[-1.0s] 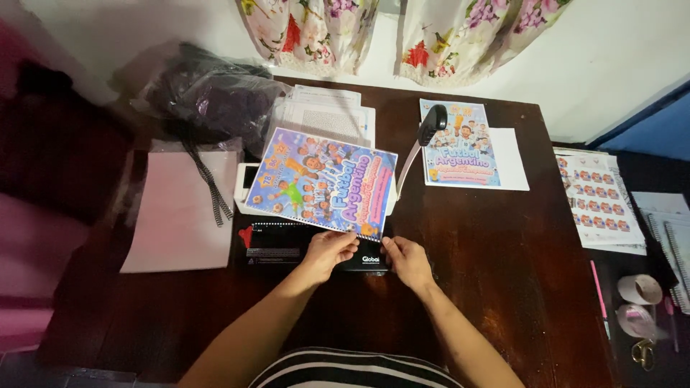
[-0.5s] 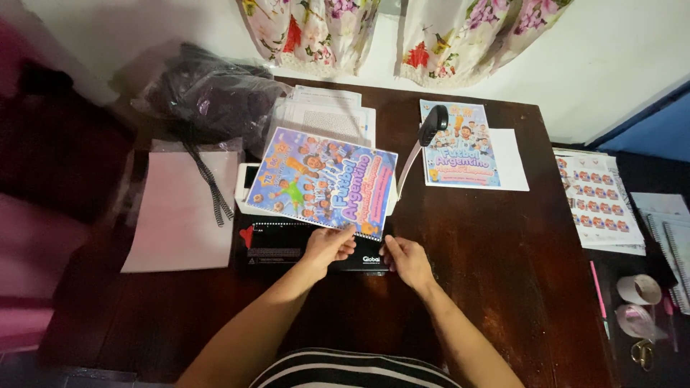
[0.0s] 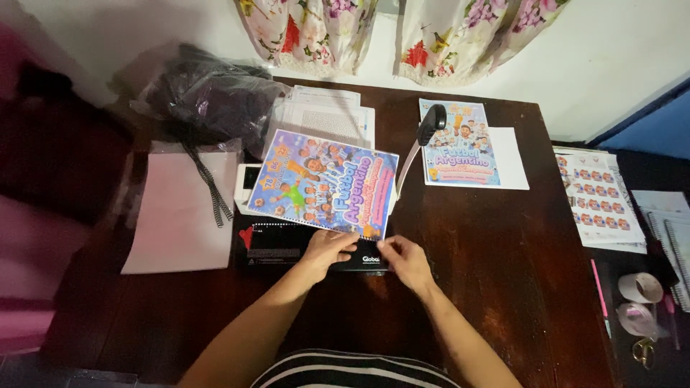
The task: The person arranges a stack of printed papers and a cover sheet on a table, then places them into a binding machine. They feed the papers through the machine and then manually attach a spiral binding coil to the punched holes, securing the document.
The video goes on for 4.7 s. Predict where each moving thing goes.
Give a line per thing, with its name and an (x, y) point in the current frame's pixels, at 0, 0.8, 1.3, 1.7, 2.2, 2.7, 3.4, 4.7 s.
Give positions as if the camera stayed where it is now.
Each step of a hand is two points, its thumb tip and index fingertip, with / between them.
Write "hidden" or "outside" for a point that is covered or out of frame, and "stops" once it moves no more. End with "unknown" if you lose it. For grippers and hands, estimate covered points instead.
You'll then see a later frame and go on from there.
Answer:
colorful Futbol Argentino punched booklet: (325, 184) (321, 184) (318, 184) (306, 192) (293, 180) (302, 186) (325, 187) (325, 185)
black spiral binding coil: (379, 241) (377, 242) (374, 241) (368, 247) (364, 246) (370, 243) (380, 242) (379, 241)
left hand: (354, 233)/(353, 238) (348, 233)/(348, 234) (341, 230)/(340, 239) (327, 233)/(329, 242) (316, 220)/(318, 219) (322, 233)/(325, 234) (346, 238)/(346, 235) (342, 230)/(340, 238)

